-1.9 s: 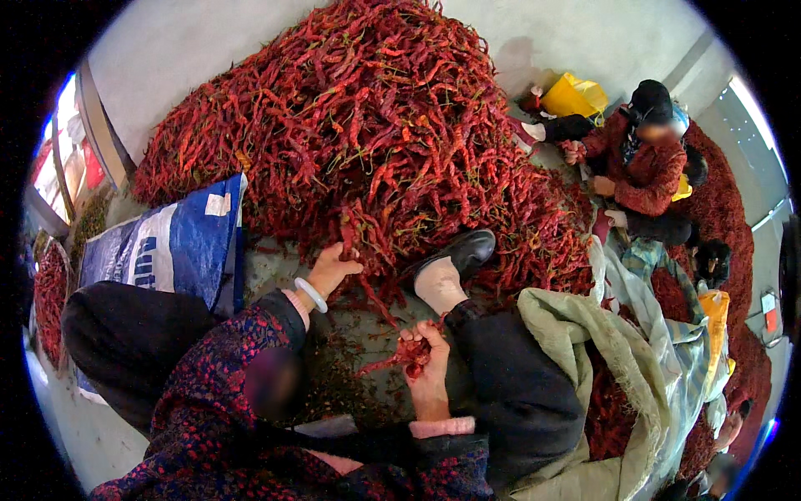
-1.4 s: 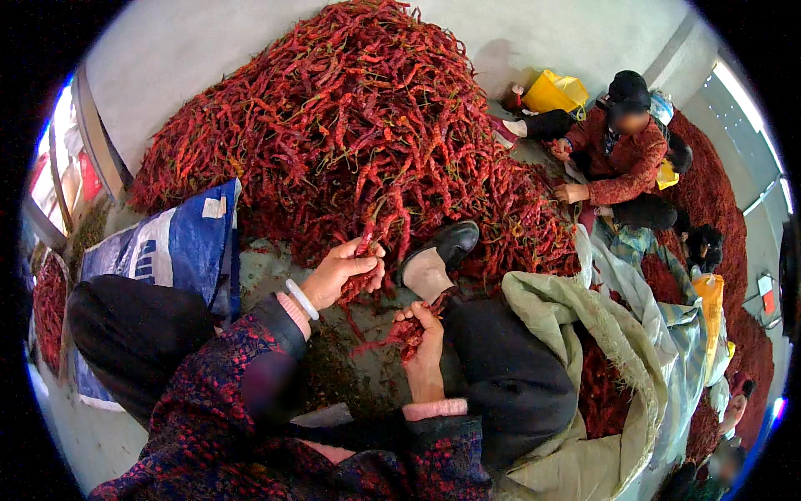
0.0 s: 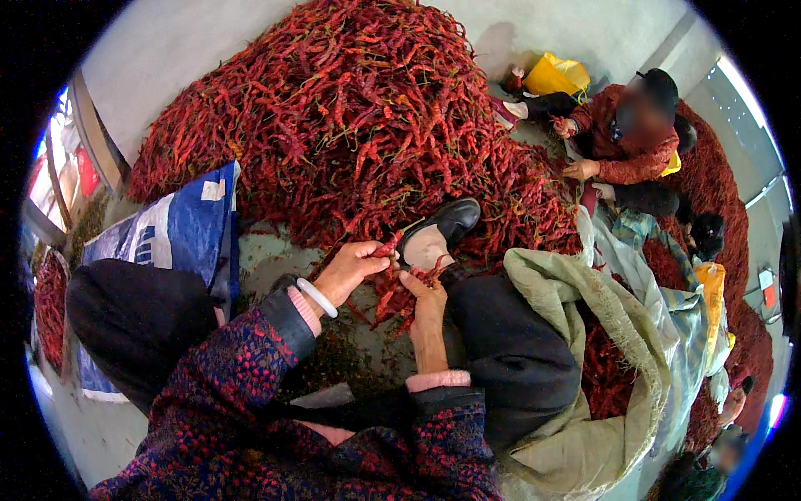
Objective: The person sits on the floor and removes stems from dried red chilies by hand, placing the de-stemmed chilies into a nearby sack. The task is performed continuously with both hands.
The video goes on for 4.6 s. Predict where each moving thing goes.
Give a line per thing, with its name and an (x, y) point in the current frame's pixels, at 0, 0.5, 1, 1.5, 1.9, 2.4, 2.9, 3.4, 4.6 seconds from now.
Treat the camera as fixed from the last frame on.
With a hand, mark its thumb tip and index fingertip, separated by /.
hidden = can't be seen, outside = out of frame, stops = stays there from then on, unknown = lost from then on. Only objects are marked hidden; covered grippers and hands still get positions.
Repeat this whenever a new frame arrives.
bunch of dried red chilies: (399, 298) (399, 303) (411, 299) (409, 307) (408, 306) (401, 303) (418, 297) (417, 300) (415, 308)
dried red chili: hidden hidden hidden hidden (364, 286) (379, 272) (388, 281) (410, 267) (423, 271)
left hand: (386, 264)/(395, 257) (385, 260)/(392, 259) (349, 235)/(356, 237) (374, 302)/(372, 291) (367, 270)/(365, 269) (383, 262)/(381, 266) (389, 269)/(394, 270) (392, 278)/(391, 278) (397, 299)/(386, 302)
right hand: (406, 273)/(413, 267) (398, 277)/(405, 269) (422, 277)/(424, 271) (420, 277)/(421, 283) (418, 273)/(417, 280) (403, 281)/(406, 277) (430, 276)/(424, 269) (428, 275)/(422, 266) (422, 280)/(415, 281)

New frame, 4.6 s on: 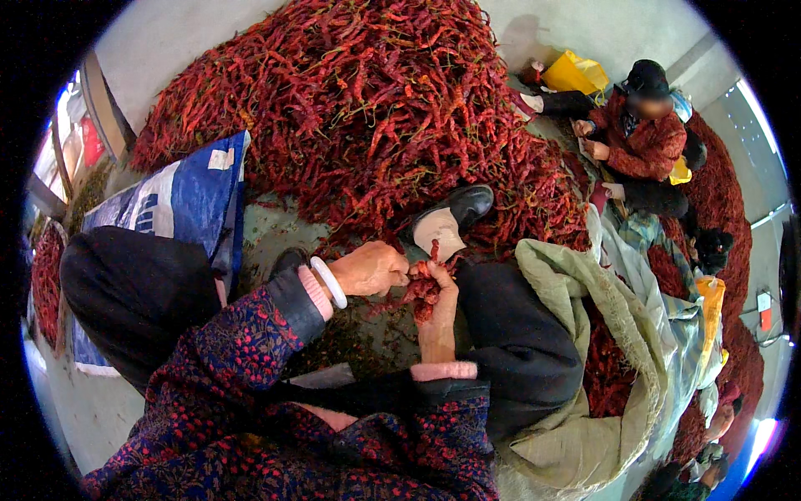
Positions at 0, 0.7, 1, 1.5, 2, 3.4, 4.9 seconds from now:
bunch of dried red chilies: (423, 291) (435, 296) (426, 294) (415, 299) (419, 287) (422, 297) (401, 312)
left hand: (406, 280)/(395, 283) (363, 328)/(361, 320) (355, 215)/(354, 213) (363, 217)/(352, 214) (403, 260)/(394, 269) (393, 280)/(386, 288) (387, 291)/(399, 294)
right hand: (433, 263)/(425, 263) (452, 262)/(445, 263) (438, 262)/(433, 268) (423, 266)/(420, 269) (428, 261)/(420, 251) (429, 267)/(422, 266) (410, 275)/(404, 274)

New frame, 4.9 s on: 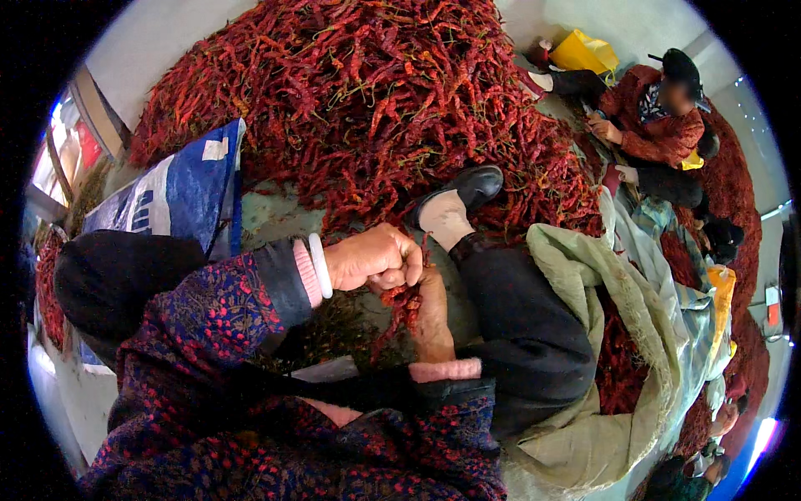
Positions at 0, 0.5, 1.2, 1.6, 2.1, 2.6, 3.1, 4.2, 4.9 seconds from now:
bunch of dried red chilies: (403, 302) (436, 285) (425, 283) (420, 279) (410, 285) (433, 275) (427, 273) (430, 281) (433, 278)
long dried red chili: hidden hidden hidden (371, 152) (438, 234) (463, 243) (456, 240) (454, 227) (457, 234)
left hand: (386, 281)/(400, 284) (349, 326)/(364, 331) (340, 248)/(348, 242) (368, 197)/(366, 196) (405, 254)/(407, 246) (412, 259)/(426, 242) (412, 249)/(418, 243) (420, 233)/(430, 234) (434, 238)/(448, 228)
right hand: (412, 262)/(405, 261) (444, 250)/(440, 247) (432, 252)/(429, 252) (429, 250)/(425, 250) (417, 251)/(412, 247) (456, 247)/(444, 242) (445, 246)/(435, 240) (453, 248)/(440, 248) (455, 247)/(445, 244)

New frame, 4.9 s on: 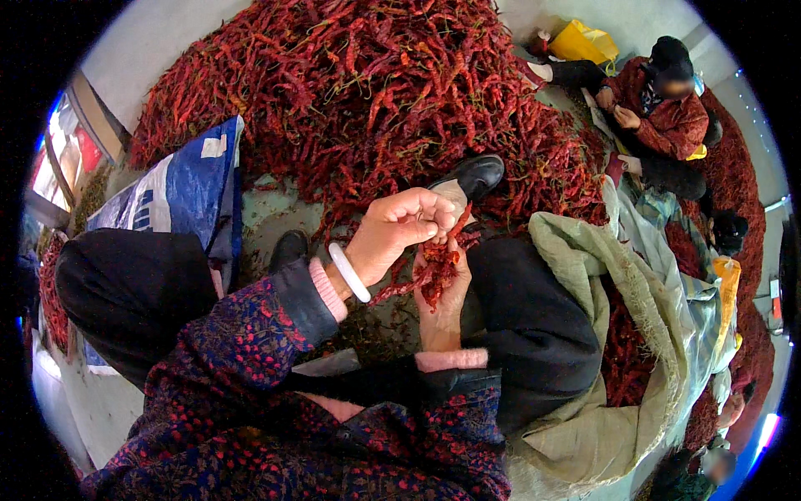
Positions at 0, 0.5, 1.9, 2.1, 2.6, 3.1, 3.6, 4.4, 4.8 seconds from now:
bunch of dried red chilies: (436, 269) (432, 277) (395, 309) (435, 292) (425, 289) (425, 285) (434, 290) (419, 278) (408, 280)
long dried red chili: (459, 224) (452, 221) hidden (434, 232) (433, 226) (441, 228) (455, 232) (435, 242) (429, 242)
left hand: (435, 227)/(449, 216) (413, 239)/(430, 218) (371, 287)/(388, 303) (328, 242)/(357, 243) (411, 268)/(396, 276) (418, 246)/(395, 264) (374, 257)/(372, 257) (338, 245)/(339, 235) (350, 240)/(346, 234)
right hand: (458, 238)/(448, 235) (454, 240)/(440, 239) (396, 262)/(383, 268) (440, 253)/(429, 259) (436, 249)/(427, 255) (440, 249)/(431, 255) (450, 258)/(441, 246) (433, 251)/(422, 253) (423, 251)/(417, 256)

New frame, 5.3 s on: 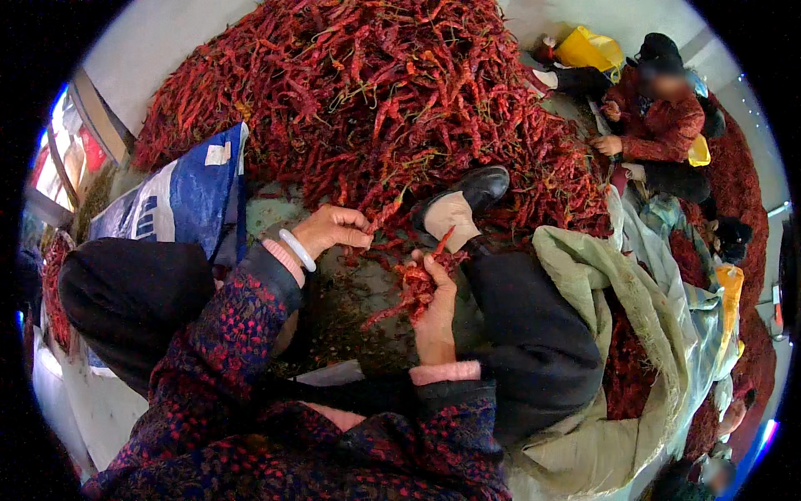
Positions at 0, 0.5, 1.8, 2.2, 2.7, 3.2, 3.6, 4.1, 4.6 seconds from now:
bunch of dried red chilies: (417, 287) (413, 281) (408, 293) (409, 295) (409, 295) (412, 296) (416, 300) stops
slender dried red chili: (386, 213) (414, 254) (412, 232) (422, 231) (424, 230) (424, 227) (431, 228) (428, 232) (420, 235)
left hand: (368, 240)/(364, 241) (388, 268)/(386, 261) (407, 259)/(399, 256) (405, 253)/(401, 249) (406, 250)/(400, 257) (409, 255)/(402, 264) (404, 251)/(402, 259) (399, 240)/(405, 240) (391, 237)/(402, 225)
right hand: (429, 257)/(421, 254) (426, 253)/(425, 242) (405, 269)/(406, 255) (405, 268)/(411, 253) (409, 265)/(414, 250) (411, 273)/(414, 256) (413, 273)/(416, 259) (415, 277)/(412, 264) (409, 278)/(406, 265)

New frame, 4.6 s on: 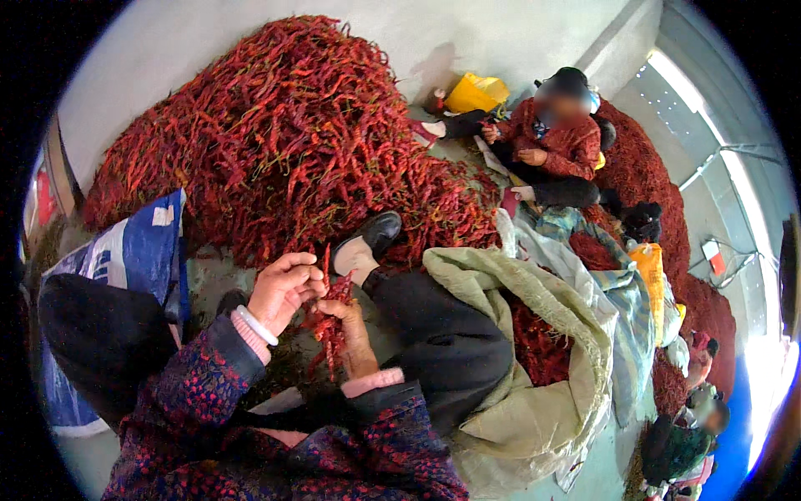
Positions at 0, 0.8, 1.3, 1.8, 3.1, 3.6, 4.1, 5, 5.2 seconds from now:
bunch of dried red chilies: (329, 323) (387, 330) (540, 327) (539, 323) hidden hidden hidden hidden hidden
slender dried red chili: (327, 267) (420, 264) (568, 263) hidden hidden hidden hidden hidden hidden
left hand: (304, 268)/(311, 258) (254, 275)/(254, 277) (273, 355)/(280, 357) (274, 339)/(279, 332) (296, 299)/(294, 299) (304, 319)/(303, 315) (318, 328)/(305, 326) (312, 327)/(311, 335) (311, 329)/(309, 336)
right hand: (323, 301)/(319, 293) (389, 306)/(382, 298) (543, 305)/(546, 294) (538, 331)/(549, 313) (448, 311)/(453, 294) (368, 312)/(353, 312) (359, 313)/(346, 316) (325, 302)/(322, 297) (318, 304)/(316, 299)

